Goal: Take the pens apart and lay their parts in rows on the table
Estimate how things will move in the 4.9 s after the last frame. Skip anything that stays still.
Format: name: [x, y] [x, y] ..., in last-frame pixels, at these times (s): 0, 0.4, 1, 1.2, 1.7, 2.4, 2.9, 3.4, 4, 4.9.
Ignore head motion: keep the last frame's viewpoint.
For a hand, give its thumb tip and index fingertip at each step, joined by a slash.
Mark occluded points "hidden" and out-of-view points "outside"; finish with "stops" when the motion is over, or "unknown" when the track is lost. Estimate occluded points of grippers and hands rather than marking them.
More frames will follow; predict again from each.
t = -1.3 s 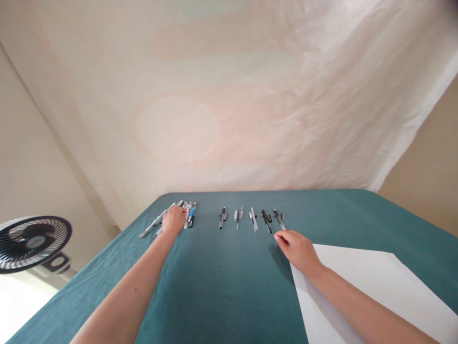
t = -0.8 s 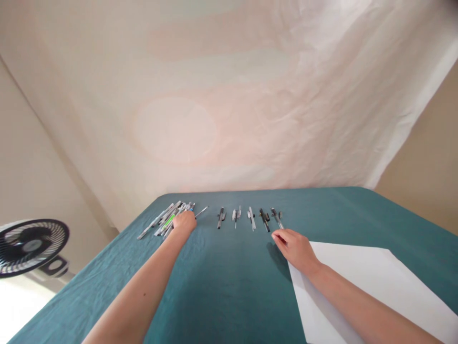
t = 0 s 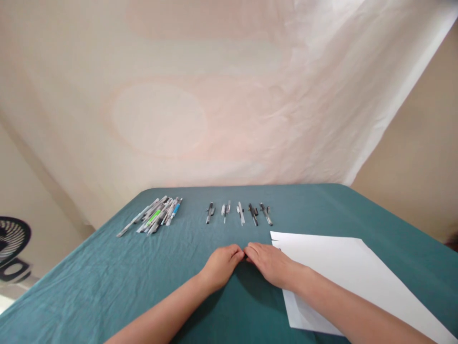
clear pen with black grip: [230, 235] [263, 253] [267, 250] [268, 245] [257, 248] [254, 251] [252, 245] [252, 242] [253, 243] [259, 232]
left hand: [243, 252]/[242, 262] [244, 259]/[242, 263] [243, 256]/[240, 260] [242, 254]/[241, 258] [243, 254]/[245, 243] [243, 248]/[238, 257] [237, 241]/[235, 250] [235, 240]/[236, 246] [236, 241]/[238, 243] [208, 221]/[209, 222]
right hand: [249, 261]/[251, 262] [250, 259]/[250, 261] [252, 256]/[248, 249] [257, 250]/[253, 247] [254, 252]/[246, 251] [250, 252]/[250, 258] [252, 248]/[254, 251] [254, 245]/[257, 248] [257, 245]/[258, 248] [266, 235]/[265, 236]

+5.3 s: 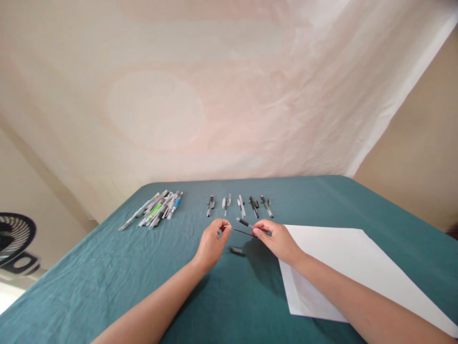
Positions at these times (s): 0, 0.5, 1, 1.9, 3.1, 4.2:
clear pen with black grip: [253, 226] [261, 220] [285, 201] [287, 202] [281, 207] [281, 207]
thin black ink refill: [245, 233] [257, 220] hidden hidden hidden hidden
left hand: [229, 227]/[231, 229] [232, 232]/[237, 229] [232, 234]/[239, 232] [233, 238]/[237, 238] [232, 238]/[235, 229] [233, 238]/[235, 236]
right hand: [257, 230]/[254, 231] [266, 222]/[263, 221] [289, 202]/[287, 206] [289, 203]/[290, 204] [245, 231]/[243, 227] [277, 201]/[275, 201]

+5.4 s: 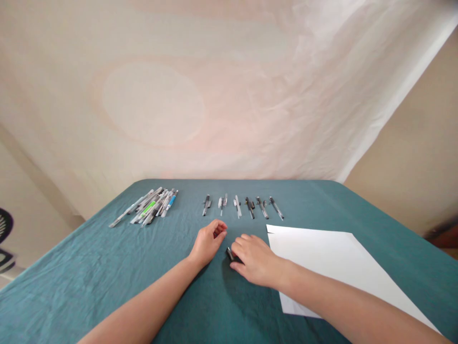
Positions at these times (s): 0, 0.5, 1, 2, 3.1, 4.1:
black pen cap: [230, 255] [211, 257] [241, 219] [279, 205] [277, 205] [268, 202]
left hand: [225, 233]/[228, 230] [217, 224]/[216, 219] [219, 225]/[218, 221] [222, 228]/[221, 224] stops
right hand: [232, 263]/[237, 255] [218, 268]/[220, 259] [246, 222]/[244, 221] [282, 206]/[280, 204] [283, 207]/[276, 204] [268, 206]/[262, 197]

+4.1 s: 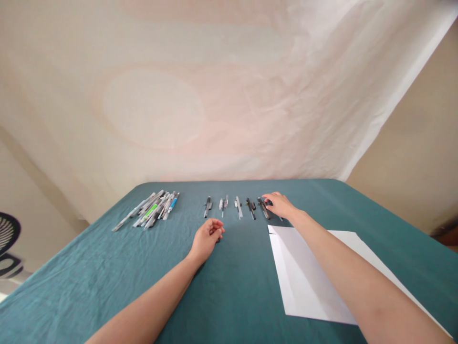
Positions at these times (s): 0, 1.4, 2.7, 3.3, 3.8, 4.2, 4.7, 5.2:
black pen cap: [269, 203] [282, 209] [275, 206] stops
translucent white pen: hidden hidden hidden hidden hidden [251, 226] [246, 244] [254, 245]
translucent white pen cap: hidden hidden hidden hidden hidden [247, 207] [244, 221] [241, 235]
left hand: [222, 231]/[222, 226] [224, 230]/[223, 226] [151, 205]/[146, 206] unknown
right hand: [268, 206]/[262, 198] [280, 211]/[273, 203] [285, 209]/[279, 206] [285, 209]/[279, 206] [285, 200]/[279, 198] [248, 219]/[241, 221] [248, 248]/[248, 251] [247, 251]/[249, 255]

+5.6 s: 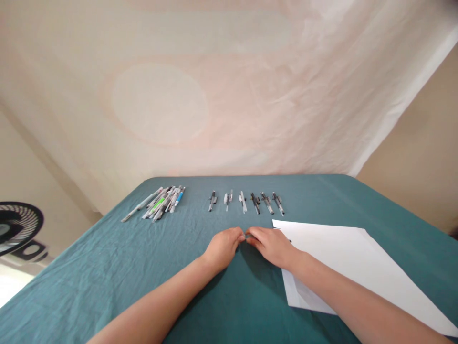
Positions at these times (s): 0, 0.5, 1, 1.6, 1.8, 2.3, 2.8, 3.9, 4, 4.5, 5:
translucent white pen: [265, 238] [259, 241] [239, 227] [236, 223] stops
translucent white pen cap: [243, 238] [238, 236] [234, 235] stops
left hand: [243, 237]/[244, 243] [244, 230]/[249, 224] [224, 213]/[226, 210] [231, 218]/[234, 217] stops
right hand: [251, 239]/[251, 238] [253, 230]/[246, 239] [252, 237]/[251, 248] [251, 239]/[251, 248] [249, 239]/[250, 244] [253, 230]/[249, 242] [251, 232]/[249, 242] [252, 232]/[250, 239] [252, 232]/[251, 240] [252, 235]/[251, 239] [251, 241]/[252, 239]

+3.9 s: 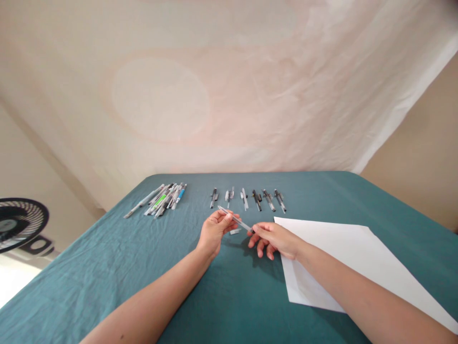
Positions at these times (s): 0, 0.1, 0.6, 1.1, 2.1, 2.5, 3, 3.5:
translucent white pen: [235, 220] [235, 220] [235, 219] [234, 218] [210, 209] [218, 212] [235, 227] [240, 230]
thin black ink refill: hidden hidden hidden hidden [240, 222] [245, 212] [240, 223] [242, 228]
left hand: [232, 215]/[232, 215] [232, 215]/[232, 215] [231, 215]/[232, 215] [232, 216]/[232, 215] [209, 205]/[209, 206] [213, 209]/[214, 206] [234, 217]/[237, 220] [240, 220]/[242, 222]
right hand: [253, 229]/[252, 236] [253, 229]/[252, 237] [253, 232]/[252, 236] [252, 238]/[253, 236] [254, 232]/[255, 239] [258, 225]/[255, 231] [251, 240]/[250, 247] [251, 245]/[252, 255]

